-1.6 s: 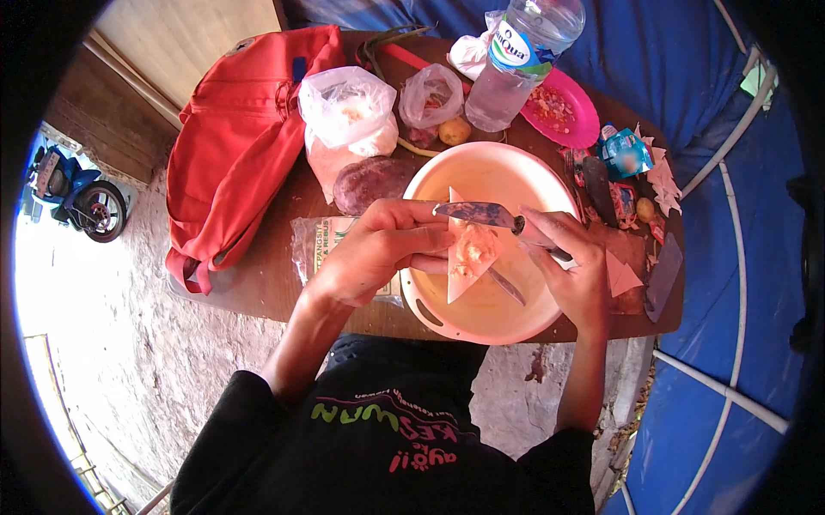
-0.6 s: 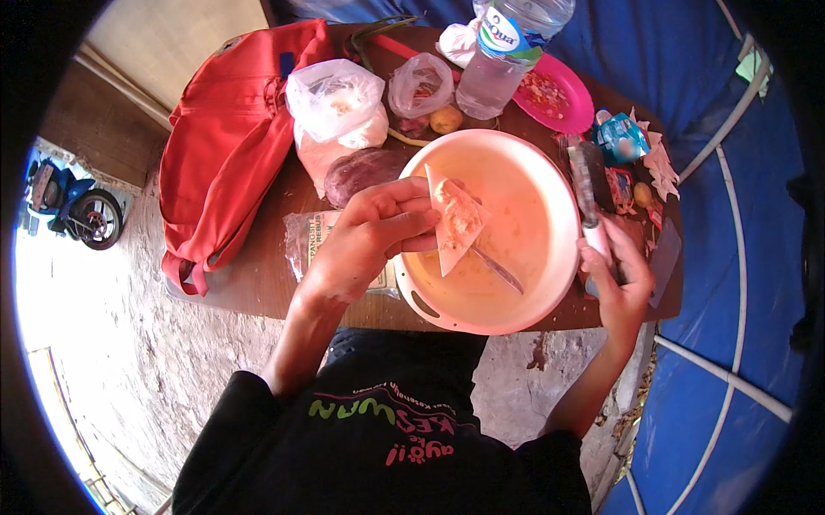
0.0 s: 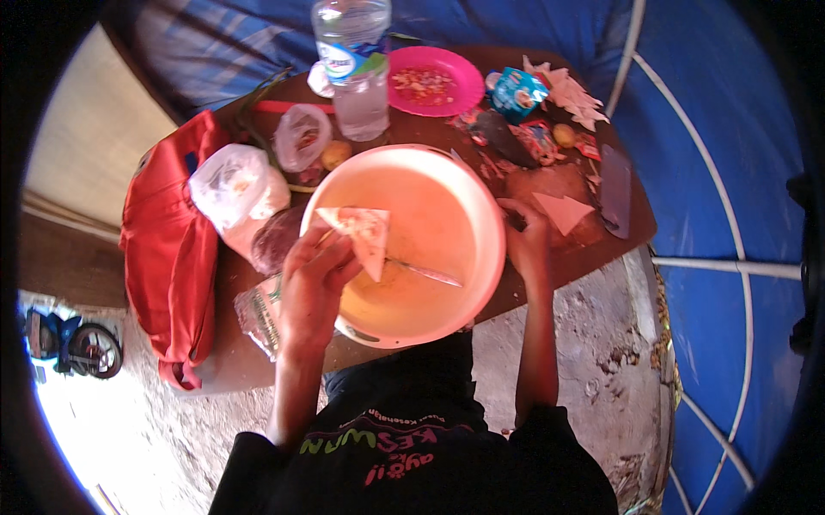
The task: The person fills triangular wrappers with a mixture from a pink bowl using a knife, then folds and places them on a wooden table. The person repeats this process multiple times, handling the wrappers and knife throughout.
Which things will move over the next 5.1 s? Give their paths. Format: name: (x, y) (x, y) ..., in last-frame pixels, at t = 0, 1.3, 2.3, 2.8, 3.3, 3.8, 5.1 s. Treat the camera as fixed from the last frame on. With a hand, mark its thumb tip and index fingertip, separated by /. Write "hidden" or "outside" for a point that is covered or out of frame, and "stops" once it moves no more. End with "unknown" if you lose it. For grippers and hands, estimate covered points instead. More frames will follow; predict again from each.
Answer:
triangular dough wrapper: (362, 234) (387, 238) (393, 254) (392, 256) (400, 258) (425, 248) hidden
left hand: (342, 237)/(349, 213) (379, 250)/(395, 235) (388, 267)/(391, 253) (396, 273)/(393, 251) (400, 279)/(389, 227) (415, 261)/(396, 215) (336, 234)/(342, 244)
right hand: (498, 213)/(502, 201) (407, 247)/(413, 236) (402, 274)/(408, 256) (411, 271)/(410, 251) (414, 274)/(415, 248) (436, 271)/(438, 250) (591, 191)/(594, 188)

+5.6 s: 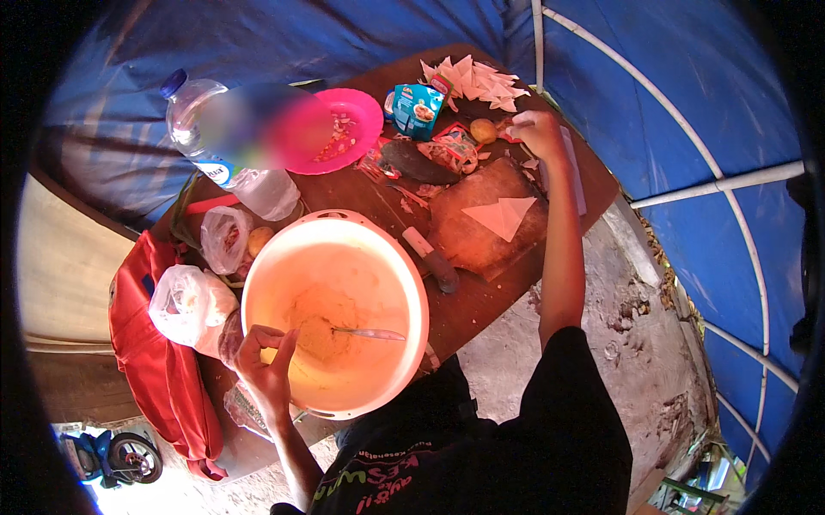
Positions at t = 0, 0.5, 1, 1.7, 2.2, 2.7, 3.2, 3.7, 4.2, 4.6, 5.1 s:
knife with pink and gray handle: (412, 236) (412, 236) (412, 236) (441, 266) (421, 235) (444, 226) (354, 330) (350, 355) (352, 347) (377, 328) (351, 332)
triangular dough wrapper: (514, 215) (515, 214) (460, 241) (241, 353) (253, 355) (251, 354) (235, 338) (242, 335) (222, 344) (237, 343) (241, 356)
left hand: (291, 333)/(284, 344) (291, 328)/(286, 338) (308, 341)/(299, 330) (252, 353)/(254, 347) (248, 354)/(262, 353) (241, 355)/(260, 339) (229, 334)/(254, 322) (237, 332)/(257, 316) (223, 342)/(230, 324) (241, 340)/(245, 316) (252, 343)/(258, 307)
right hand: (507, 130)/(512, 124) (521, 219)/(522, 200) (479, 232)/(476, 220) (428, 277)/(428, 254) (442, 232)/(445, 223) (446, 252)/(458, 250) (387, 339)/(366, 314) (373, 359)/(353, 350) (373, 341)/(366, 336) (401, 332)/(387, 317) (380, 350)/(360, 331)

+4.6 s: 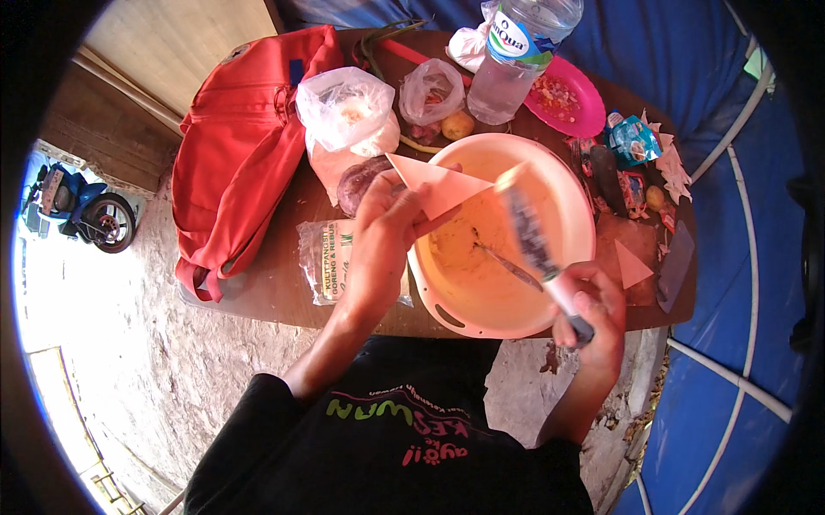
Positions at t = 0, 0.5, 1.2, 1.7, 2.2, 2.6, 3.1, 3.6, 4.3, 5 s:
knife with pink and gray handle: (550, 274) (520, 260) (510, 280) (487, 288) (514, 277) (535, 247) (545, 261) (490, 269) (564, 270) (559, 245)
triangular dough wrapper: (440, 185) (454, 199) (445, 174) (426, 176) (415, 173) (453, 190) (434, 174) (444, 176) (453, 188) (487, 252)
left hand: (420, 185)/(431, 168) (444, 197)/(464, 173) (425, 178)/(424, 145) (406, 180)/(396, 147) (393, 176)/(394, 147) (429, 184)/(440, 157) (412, 175)/(428, 146) (425, 179)/(419, 142) (434, 185)/(456, 169) (464, 238)/(490, 230)
right hand: (579, 292)/(558, 272) (531, 293)/(537, 266) (529, 288)/(526, 279) (497, 293)/(489, 283) (541, 279)/(524, 280) (545, 278)/(552, 253) (562, 285)/(560, 260) (503, 279)/(498, 267) (576, 285)/(563, 271) (573, 270)/(576, 244)

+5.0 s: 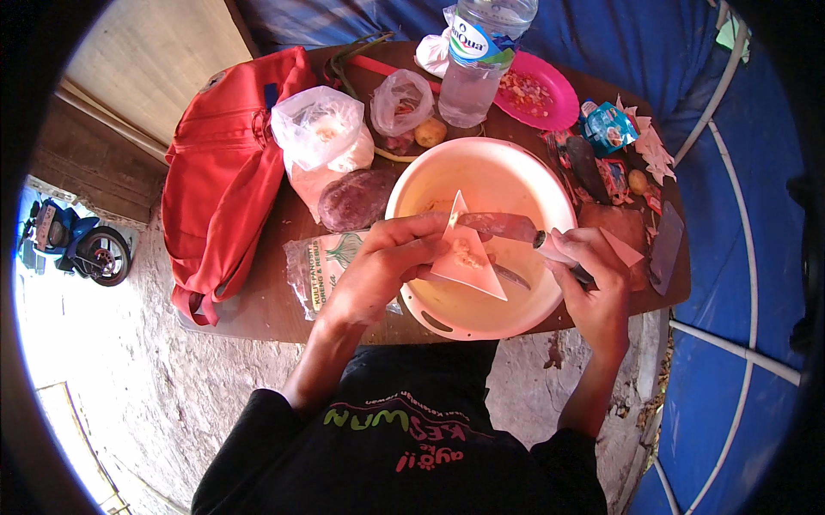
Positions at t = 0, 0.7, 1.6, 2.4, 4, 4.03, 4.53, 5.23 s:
knife with pink and gray handle: (539, 239) (503, 283) (479, 290) (535, 245) (487, 255) (488, 252) (516, 247) (495, 263)
triangular dough wrapper: (465, 254) (435, 197) (416, 189) (425, 197) (453, 191) (453, 191) (452, 200) (450, 191)
left hand: (441, 243)/(467, 231) (413, 192)/(414, 155) (396, 195)/(386, 160) (404, 197)/(421, 168) (449, 212)/(465, 219) (447, 211)/(465, 220) (441, 214)/(466, 217) (434, 209)/(455, 212)
right hand: (555, 262)/(555, 236) (522, 283)/(519, 275) (498, 286)/(489, 297) (549, 269)/(550, 238) (489, 295)/(487, 251) (490, 295)/(487, 250) (521, 290)/(511, 248) (499, 292)/(495, 260)

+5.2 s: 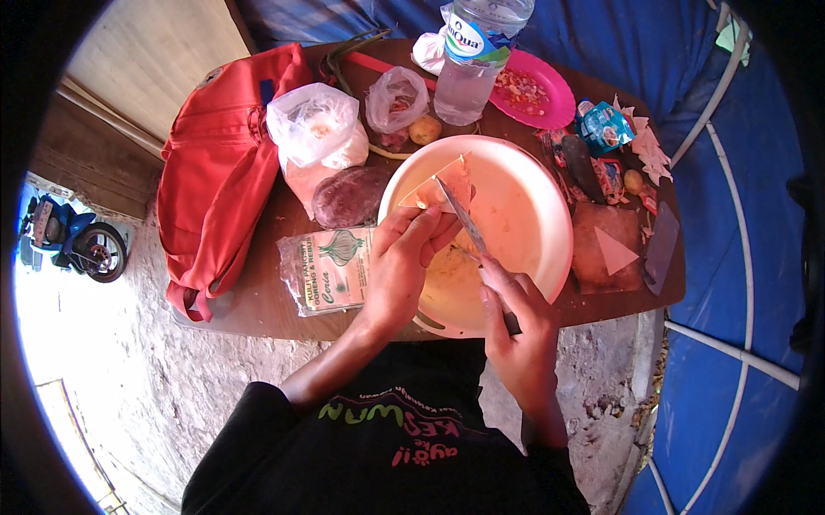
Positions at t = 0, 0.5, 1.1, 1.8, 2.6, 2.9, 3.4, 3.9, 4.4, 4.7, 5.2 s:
knife with pink and gray handle: (487, 260) (511, 259) (540, 241) (554, 237) (514, 237) stops
triangular dough wrapper: (443, 188) (441, 192) (452, 211) (429, 201) (466, 242) (472, 257) (477, 268) (480, 264) (492, 272) (493, 277) (530, 283)
left hand: (427, 206)/(448, 209) (419, 210)/(442, 205) (423, 212)/(449, 218) (407, 201)/(426, 196) (437, 222)/(454, 217) (450, 248)/(465, 238) (449, 266)/(475, 262) (487, 295)/(491, 273) (482, 275)/(483, 262) (480, 283)/(482, 256) (456, 260)/(472, 239)
right hand: (491, 290)/(488, 258) (518, 296)/(503, 263) (553, 265)/(546, 231) (561, 249)/(564, 227) (516, 269)/(521, 250) (512, 280)/(515, 270) (501, 259)/(504, 253) (498, 257)/(502, 245) (508, 277)/(520, 264) (491, 294)/(506, 273) (512, 296)/(526, 272)

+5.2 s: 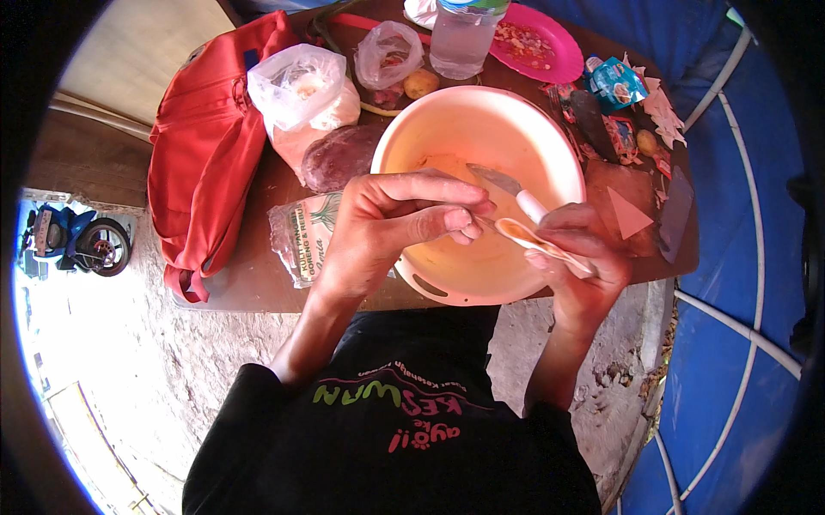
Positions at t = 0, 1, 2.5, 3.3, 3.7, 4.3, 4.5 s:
triangular dough wrapper: (541, 245) (525, 251) (680, 135) hidden hidden hidden hidden
triangular dough wrapper: (629, 215) (629, 215) (629, 215) (629, 215) (628, 208) (620, 211) (644, 189)
left hand: (456, 219)/(474, 194) (496, 272)/(501, 219) (441, 190)/(442, 205) (428, 182)/(433, 195) (436, 183)/(422, 197) (438, 178)/(427, 193) (440, 182)/(433, 193)
right hand: (521, 259)/(536, 232) (510, 267)/(524, 240) (696, 162)/(691, 154) (623, 228)/(637, 224) (610, 210)/(612, 192) (611, 197)/(619, 192) (641, 171)/(645, 168)

